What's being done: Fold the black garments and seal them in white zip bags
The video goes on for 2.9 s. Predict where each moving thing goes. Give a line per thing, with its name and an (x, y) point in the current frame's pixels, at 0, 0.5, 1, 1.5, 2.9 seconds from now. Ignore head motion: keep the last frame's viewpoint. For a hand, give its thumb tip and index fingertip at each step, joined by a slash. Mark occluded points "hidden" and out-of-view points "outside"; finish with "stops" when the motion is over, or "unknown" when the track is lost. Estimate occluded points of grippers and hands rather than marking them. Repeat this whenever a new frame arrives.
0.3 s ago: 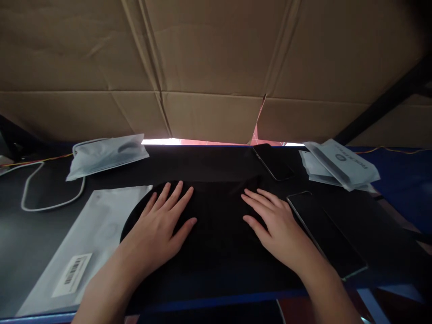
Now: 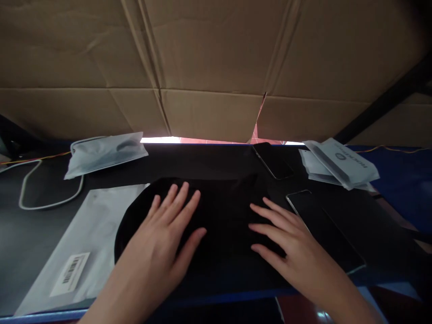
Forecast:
black garment: (209, 241) (207, 252) (211, 256) (210, 261) (200, 237)
left hand: (201, 230)/(201, 194) (201, 223)/(201, 199) (208, 227)/(209, 199) (222, 222)/(217, 190) (175, 261)/(201, 246)
right hand: (256, 240)/(248, 230) (277, 277)/(253, 256) (232, 233)/(230, 202) (234, 218)/(230, 193) (277, 254)/(271, 247)

